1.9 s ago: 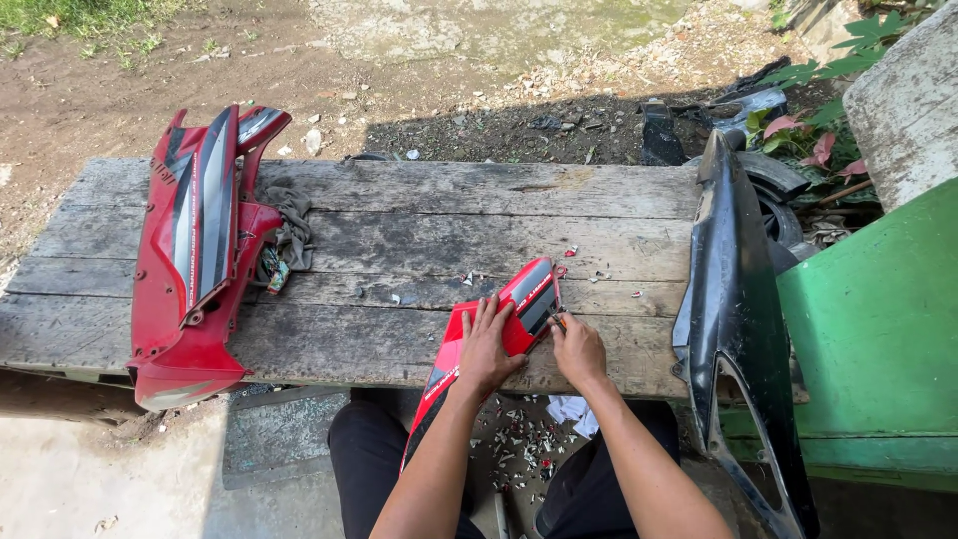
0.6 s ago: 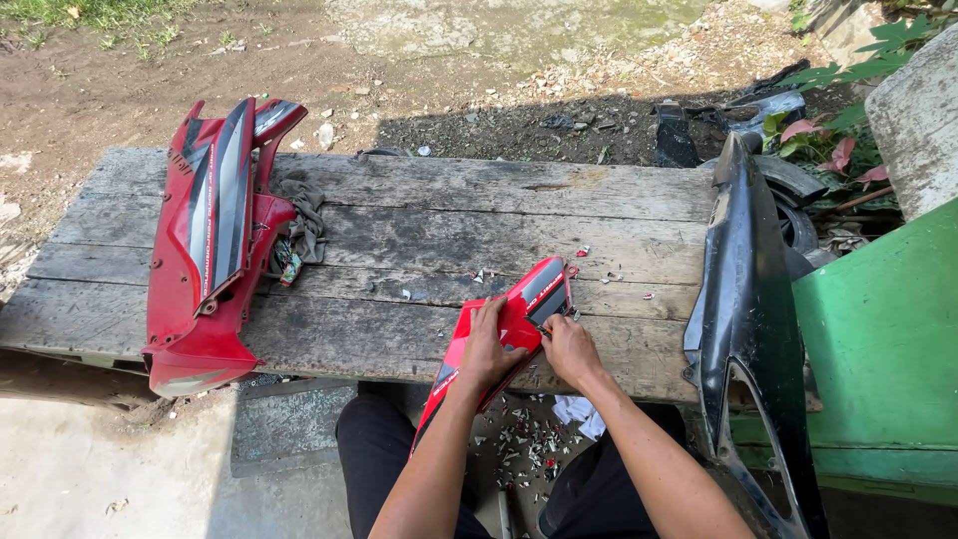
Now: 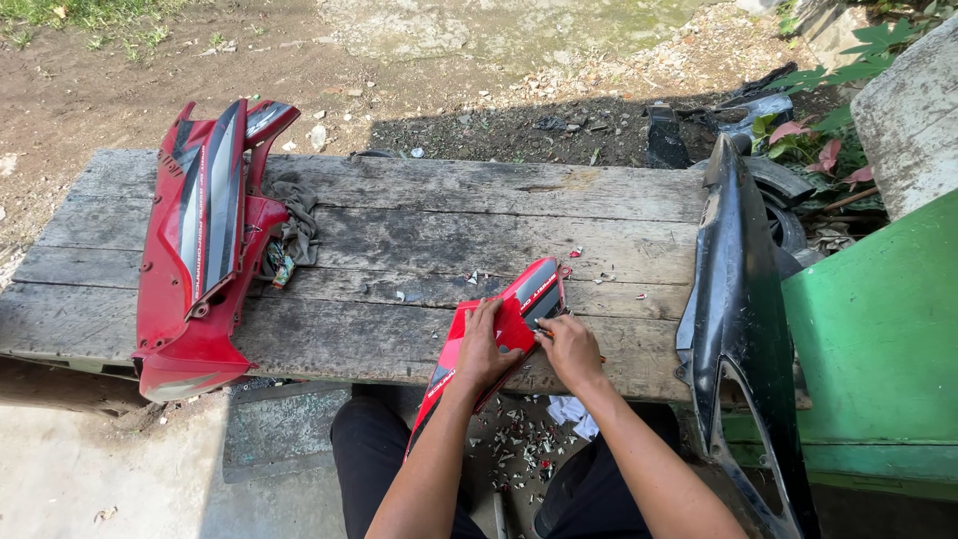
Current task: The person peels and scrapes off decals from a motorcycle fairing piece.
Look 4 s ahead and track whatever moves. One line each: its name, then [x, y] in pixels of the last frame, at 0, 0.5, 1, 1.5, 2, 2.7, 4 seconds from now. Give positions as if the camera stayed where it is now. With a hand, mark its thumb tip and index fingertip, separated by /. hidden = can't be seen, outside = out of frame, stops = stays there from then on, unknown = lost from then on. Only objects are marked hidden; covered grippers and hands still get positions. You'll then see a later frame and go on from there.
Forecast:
orange-handled utility knife: [545, 334] [553, 342] [541, 327] [566, 326] [560, 356] [542, 333] [561, 349]
right hand: [540, 336]/[539, 323] [533, 341]/[538, 330] [536, 330]/[541, 330] [562, 333]/[560, 329] [536, 351]/[532, 339] [536, 338]/[545, 340] [540, 349]/[541, 340]

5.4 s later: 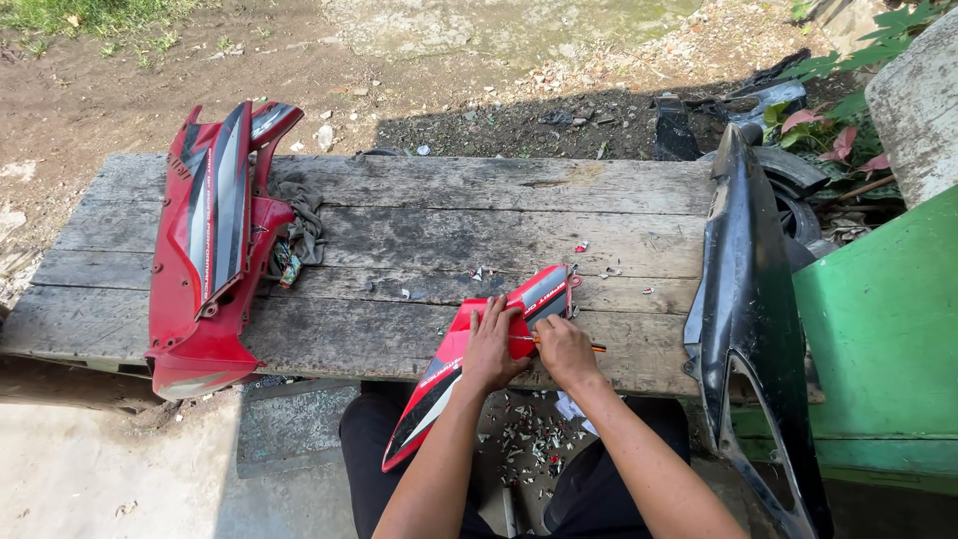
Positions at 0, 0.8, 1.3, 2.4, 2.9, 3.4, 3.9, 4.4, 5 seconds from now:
orange-handled utility knife: [563, 343] [573, 322] [567, 344] [571, 331] [566, 332] [564, 322] [567, 330] [574, 339] [585, 351]
left hand: [526, 359]/[518, 310] [531, 356]/[530, 317] [534, 336]/[541, 331] [543, 336]/[543, 325] [543, 331]/[539, 329] [536, 328]/[530, 327] [524, 325]/[518, 326] [523, 317]/[519, 312] [525, 348]/[522, 298]
right hand: [538, 337]/[540, 330] [566, 328]/[562, 323] [551, 343]/[547, 330] [561, 334]/[557, 319] [554, 336]/[552, 323] [547, 328]/[544, 320] [540, 333]/[536, 317] [537, 312]/[535, 309] [572, 351]/[560, 323]

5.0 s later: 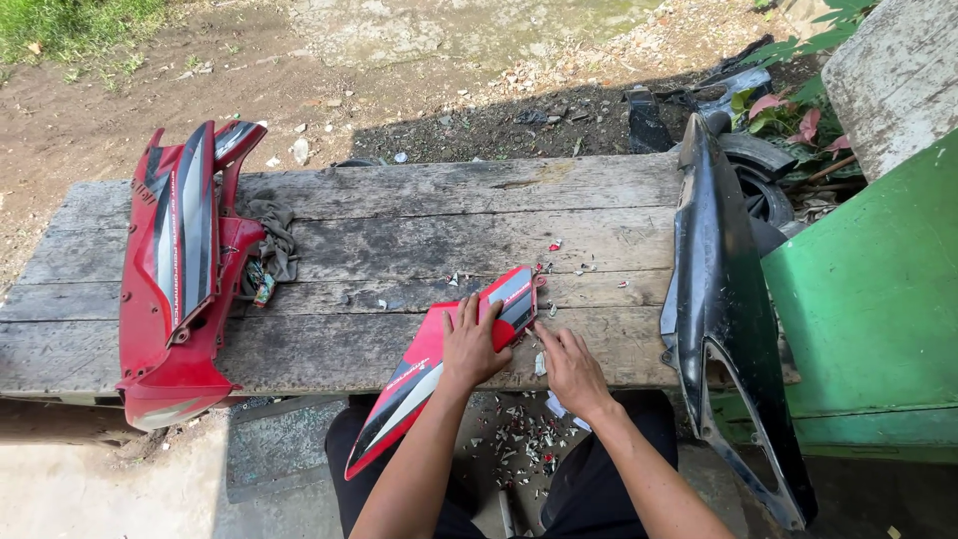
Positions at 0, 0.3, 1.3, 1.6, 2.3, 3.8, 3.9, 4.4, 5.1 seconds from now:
left hand: [504, 353]/[498, 302] [513, 350]/[499, 303] [517, 342]/[497, 301] [519, 341]/[498, 299] [519, 341]/[498, 300] [520, 337]/[497, 301] [520, 337]/[496, 301] [523, 333]/[497, 303] [526, 328]/[495, 308]
right hand: [551, 353]/[538, 326] [543, 349]/[527, 337] [538, 360]/[524, 341] [538, 359]/[525, 341] [537, 362]/[525, 342] [541, 351]/[527, 336] [542, 352]/[527, 335] [542, 353]/[529, 331] [546, 347]/[535, 330]

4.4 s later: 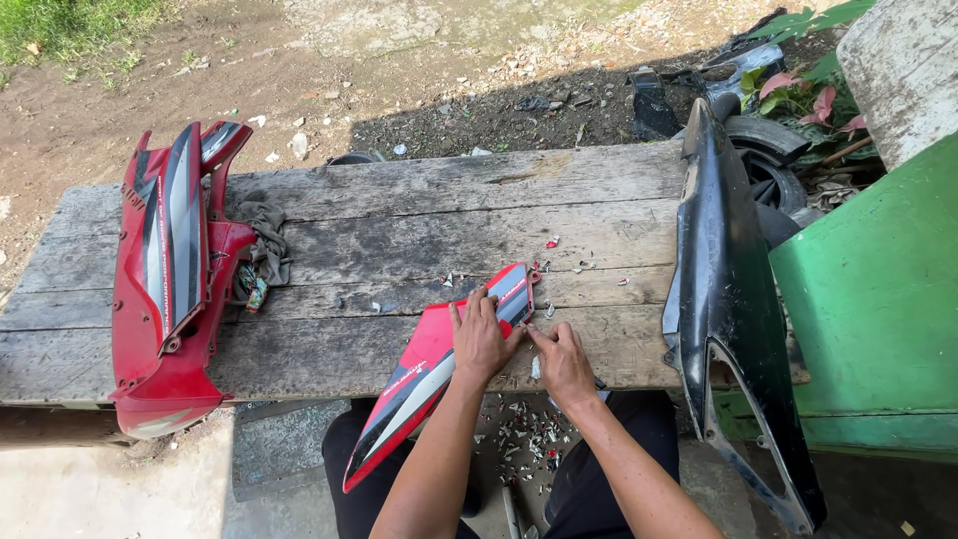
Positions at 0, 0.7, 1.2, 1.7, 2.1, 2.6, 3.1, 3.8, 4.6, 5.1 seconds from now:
left hand: [523, 331]/[495, 301] [526, 326]/[494, 306] [513, 340]/[493, 299] [509, 332]/[495, 291] [512, 333]/[496, 293] [509, 344]/[496, 295] [515, 343]/[497, 296] [518, 341]/[497, 295] [519, 336]/[497, 294] [524, 336]/[500, 297]

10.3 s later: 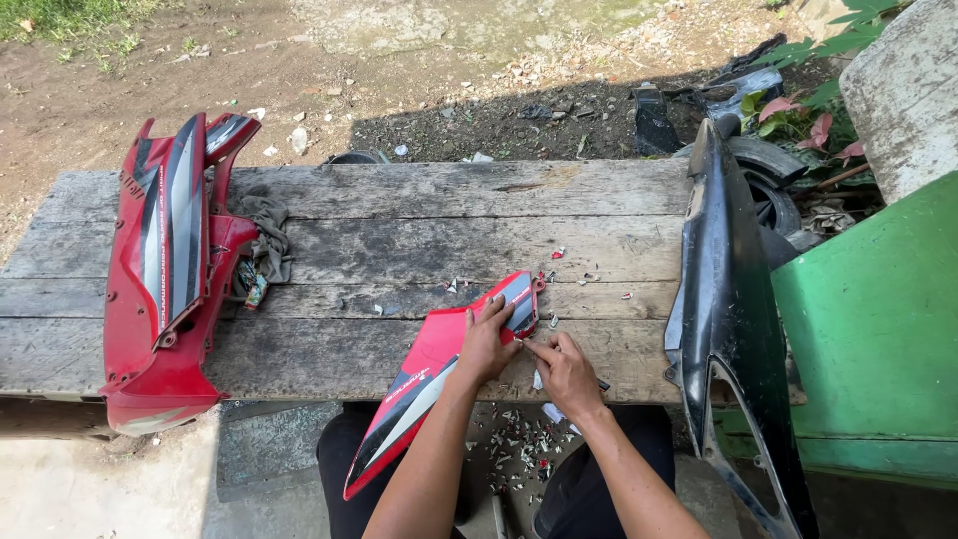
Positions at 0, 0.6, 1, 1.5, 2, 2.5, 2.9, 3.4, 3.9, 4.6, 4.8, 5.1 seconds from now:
orange-handled utility knife: [561, 362] [557, 364] [559, 363] [563, 360] [546, 349] [541, 347] [516, 338] [515, 340] [540, 345] stops
left hand: [519, 345]/[511, 305] [516, 341]/[510, 307] [516, 341]/[509, 306] [519, 337]/[508, 306] [506, 327]/[507, 311] [503, 370]/[479, 310] [496, 377]/[487, 317] [497, 378]/[488, 318] [498, 377]/[483, 322] stops
right hand: [538, 357]/[524, 345] [530, 354]/[523, 339] [534, 353]/[522, 337] [539, 350]/[526, 334] [531, 349]/[529, 327] [511, 343]/[511, 338] [510, 342]/[511, 339] [509, 332]/[511, 337] stops

